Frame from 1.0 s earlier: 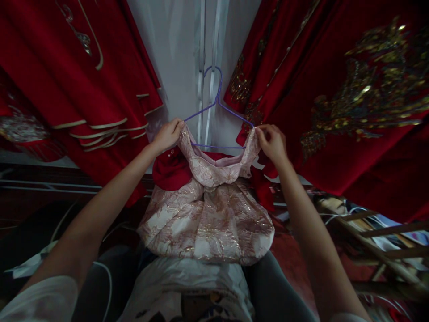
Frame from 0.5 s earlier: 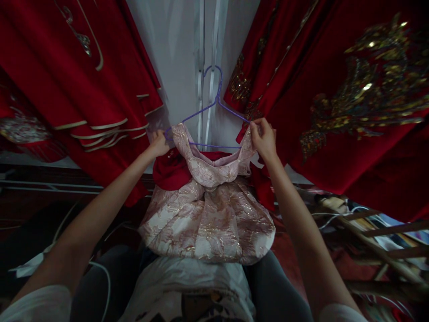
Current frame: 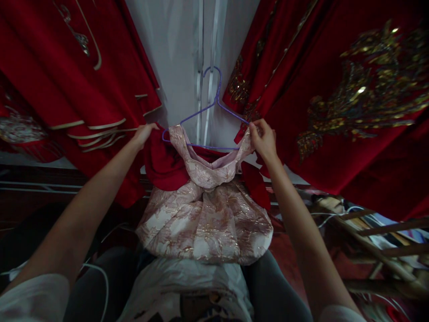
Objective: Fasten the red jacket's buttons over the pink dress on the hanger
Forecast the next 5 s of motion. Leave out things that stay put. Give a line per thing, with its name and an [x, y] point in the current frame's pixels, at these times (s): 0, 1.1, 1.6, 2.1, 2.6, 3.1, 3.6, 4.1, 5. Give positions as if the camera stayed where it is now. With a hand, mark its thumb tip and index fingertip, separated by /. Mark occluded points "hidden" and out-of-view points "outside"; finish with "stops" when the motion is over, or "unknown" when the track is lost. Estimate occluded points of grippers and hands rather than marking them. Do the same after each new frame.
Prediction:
red jacket: [166, 163] [203, 136] [212, 133] [215, 134] [217, 134] [215, 149] [212, 154] [210, 149] [211, 147]
pink brocade dress: [208, 210] [205, 225] stops
left hand: [160, 129]/[160, 131] [197, 129]/[193, 133] [197, 129]/[195, 131] [198, 130]/[195, 132] [200, 131]/[196, 132] [200, 132]/[197, 132] [209, 146]/[210, 140] [209, 158]/[206, 150] [210, 157]/[212, 153]
right hand: [252, 124]/[250, 128] [232, 135]/[238, 132] [268, 131]/[273, 125] [263, 143]/[264, 146] [261, 144]/[267, 138] [212, 134]/[217, 138] [214, 141]/[220, 145] [215, 153]/[216, 150] [217, 151]/[216, 146]

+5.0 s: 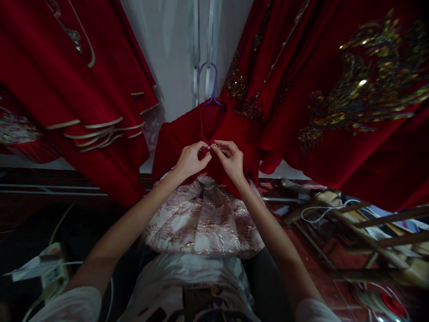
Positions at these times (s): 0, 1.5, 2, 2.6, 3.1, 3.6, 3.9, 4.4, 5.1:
left hand: [209, 153]/[211, 150] [210, 152]/[215, 151] [199, 154]/[210, 156] [201, 170]/[200, 168] [194, 164]/[192, 159] [192, 163]/[191, 156] [193, 162]/[191, 157] [193, 162]/[193, 158] [183, 165]/[184, 160]
right hand: [216, 147]/[215, 142] [233, 167]/[231, 140] [227, 174]/[218, 156] [212, 178]/[215, 174] [209, 182]/[213, 171] [193, 161]/[195, 156] [193, 158]/[197, 157] [195, 159]/[198, 157] [202, 167]/[197, 164]

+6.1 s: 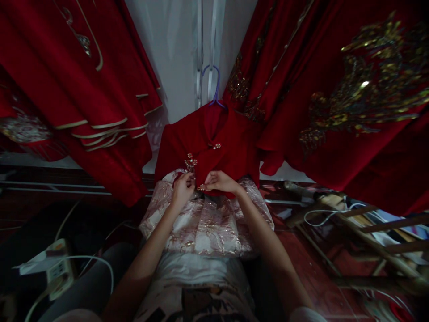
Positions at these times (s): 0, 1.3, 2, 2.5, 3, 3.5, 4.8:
red jacket: [209, 148] [209, 147] [209, 148] [208, 147] [208, 147] [209, 148] [214, 156]
left hand: [193, 182]/[196, 175] [197, 183]/[195, 181] [189, 181]/[188, 178] [197, 183]/[193, 182] [194, 176]/[192, 174] [193, 163]/[194, 161] [217, 150]/[218, 145]
right hand: [203, 188]/[207, 184] [200, 180]/[204, 178] [210, 171]/[212, 172] [201, 184]/[203, 181] [204, 187]/[207, 186] [213, 192]/[215, 190] [215, 192]/[210, 188]

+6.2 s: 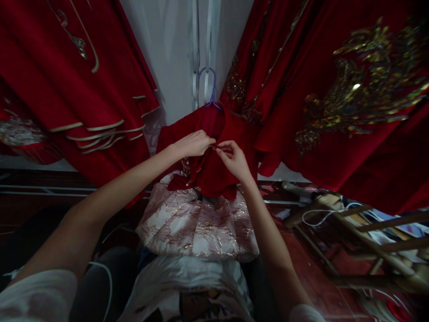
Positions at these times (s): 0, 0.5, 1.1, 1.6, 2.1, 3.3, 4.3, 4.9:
red jacket: [210, 157] [208, 159] [209, 159] [209, 159] [208, 130] [164, 168] stops
pink brocade dress: [201, 224] [201, 224] [201, 224] [201, 224] [201, 224] [205, 204] [208, 210] [207, 210]
left hand: [211, 145]/[212, 148] [210, 151]/[211, 151] [211, 151]/[211, 154] [212, 149]/[201, 153] [185, 128]/[180, 132] [160, 136]/[161, 136] [210, 161]/[210, 161] [210, 163]/[210, 163]
right hand: [217, 149]/[219, 147] [207, 122]/[210, 116] [214, 125]/[213, 117] unknown

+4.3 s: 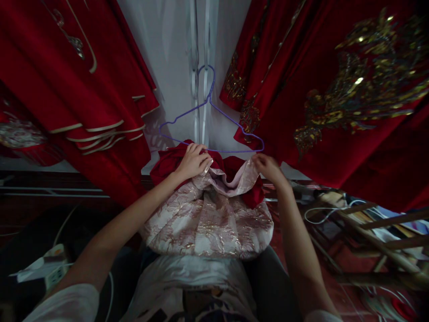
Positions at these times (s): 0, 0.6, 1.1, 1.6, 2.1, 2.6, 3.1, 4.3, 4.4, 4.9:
red jacket: [169, 164] [169, 164] [169, 164] [169, 164] [169, 164] [169, 164] [169, 164] [169, 164] [162, 172] [155, 163]
left hand: [211, 160]/[210, 160] [210, 162]/[210, 162] [211, 162]/[210, 162] [154, 133]/[156, 135] [149, 135]/[151, 137] [148, 136]/[151, 138] [148, 136]/[151, 139] [166, 137]/[167, 131] [172, 151]/[170, 143] [154, 126]/[157, 129]
right hand: [254, 157]/[250, 159] [268, 143]/[261, 139] [235, 129]/[234, 127] [242, 125]/[242, 135] [242, 123]/[243, 133] [244, 122]/[244, 132] [243, 122]/[243, 132] [239, 119]/[238, 125] stops

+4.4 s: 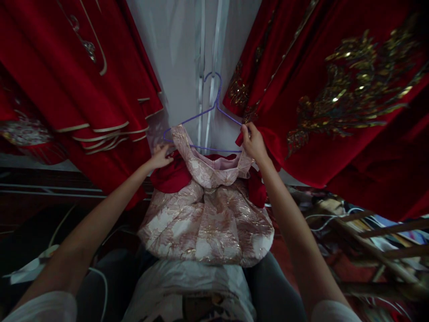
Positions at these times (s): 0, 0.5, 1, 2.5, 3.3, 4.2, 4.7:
red jacket: [170, 174] [168, 166] [198, 144] [211, 135] [212, 146] [215, 151] [215, 149]
left hand: [176, 154]/[173, 146] [159, 129]/[162, 132] [194, 124]/[195, 127] [192, 136]/[192, 140] [193, 138]/[192, 141] [214, 163]/[214, 156] [213, 160]/[214, 158]
right hand: [244, 125]/[242, 132] [246, 125]/[243, 132] [245, 124]/[243, 132] [267, 130]/[275, 129] [211, 151]/[216, 150] [220, 165]/[222, 158] [222, 159]/[219, 155]

